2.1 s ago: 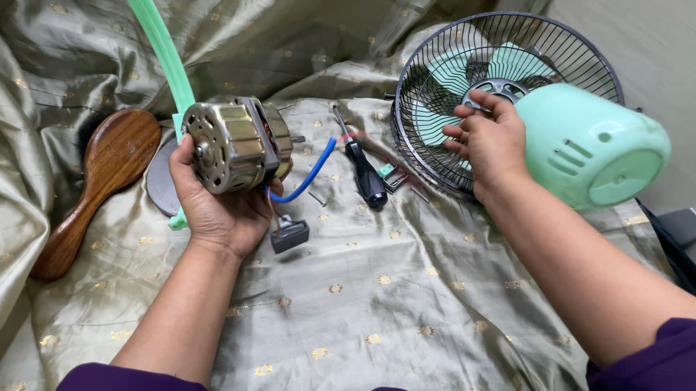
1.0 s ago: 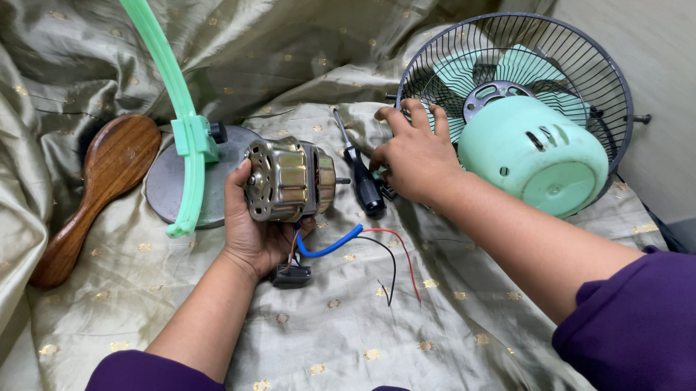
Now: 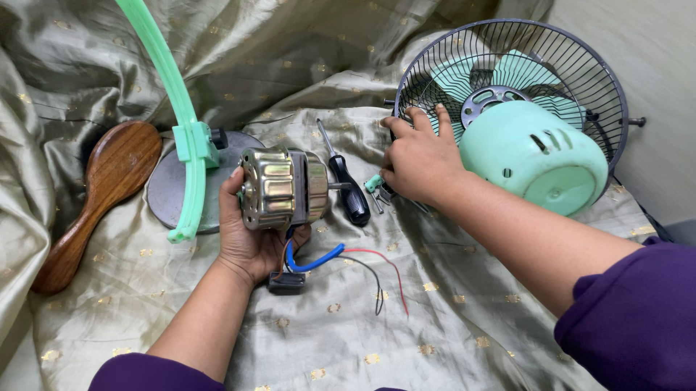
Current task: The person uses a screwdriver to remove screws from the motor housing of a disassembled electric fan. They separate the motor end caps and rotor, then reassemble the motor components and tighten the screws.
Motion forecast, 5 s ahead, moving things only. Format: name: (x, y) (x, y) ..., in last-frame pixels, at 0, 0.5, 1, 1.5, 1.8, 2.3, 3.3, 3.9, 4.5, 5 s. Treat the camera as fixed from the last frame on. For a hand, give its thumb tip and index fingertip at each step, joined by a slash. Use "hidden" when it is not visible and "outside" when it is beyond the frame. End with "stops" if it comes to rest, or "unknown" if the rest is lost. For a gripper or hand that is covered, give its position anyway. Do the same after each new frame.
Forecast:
metal fan motor with wires: (283, 189) (259, 190) (285, 217) (295, 221) (300, 219) (300, 220) (292, 187) (309, 186) (308, 185) (317, 190)
long metal screw: hidden hidden (300, 173) (297, 174) (300, 172) (303, 174) hidden hidden hidden (324, 153)
left hand: (233, 167)/(295, 174) (214, 170)/(294, 167) (238, 185)/(293, 186) (251, 198)/(302, 192) (258, 196)/(303, 191) (259, 198)/(304, 193) (269, 160)/(292, 160) (310, 180)/(281, 149) (325, 184)/(277, 144) (326, 169)/(296, 150)
right hand: (387, 179)/(391, 172) (391, 165)/(394, 151) (307, 170)/(315, 174) (304, 172)/(324, 175) (307, 172)/(330, 176) (310, 170)/(331, 173) (306, 141)/(288, 150) (289, 169)/(291, 139) (312, 154)/(317, 146) (338, 154)/(329, 153)

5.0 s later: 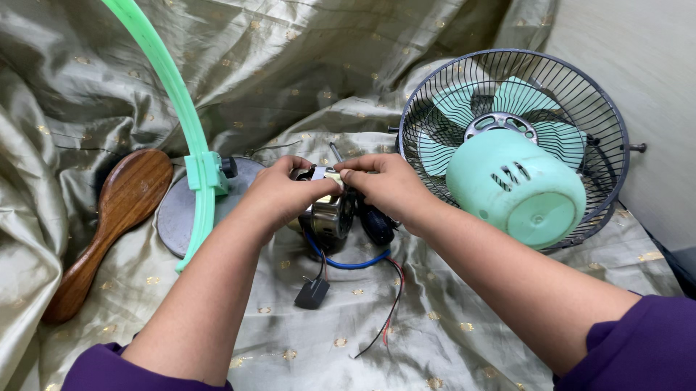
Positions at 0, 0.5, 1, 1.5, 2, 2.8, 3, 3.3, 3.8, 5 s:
metal fan motor with wires: (325, 209) (327, 206) (333, 209) (336, 198) (333, 203) (333, 205) (332, 204) (333, 205) (332, 204) (322, 209)
black-handled screwdriver: (369, 215) (369, 215) (369, 215) (369, 215) (379, 187) (449, 206) (449, 207) (444, 206) (441, 195) (474, 196)
left hand: (335, 189)/(305, 169) (317, 180)/(304, 171) (356, 182)/(308, 170) (357, 200)/(315, 162) (350, 196)/(309, 162) (346, 198)/(308, 163) (346, 197)/(308, 162) (346, 197)/(308, 162) (347, 197)/(307, 162) (316, 169)/(306, 175)
right hand: (346, 175)/(338, 173) (348, 176)/(344, 172) (361, 179)/(351, 174) (386, 181)/(361, 166) (383, 172)/(376, 181) (438, 200)/(440, 176) (439, 199)/(440, 177) (439, 200)/(439, 174) (435, 192)/(448, 184) (438, 198)/(437, 174)

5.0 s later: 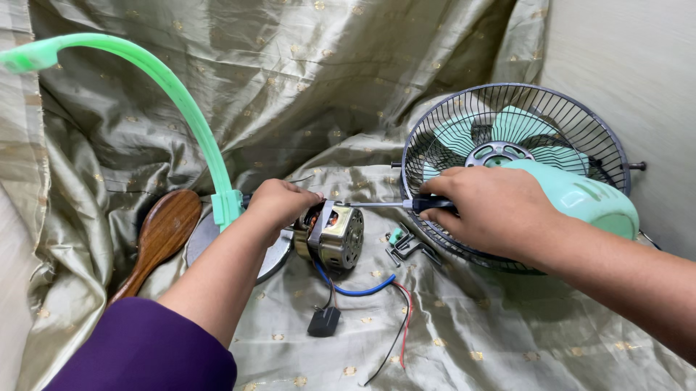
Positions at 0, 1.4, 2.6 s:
right hand: (429, 216)/(429, 195) (414, 209)/(421, 195) (411, 219)/(416, 195)

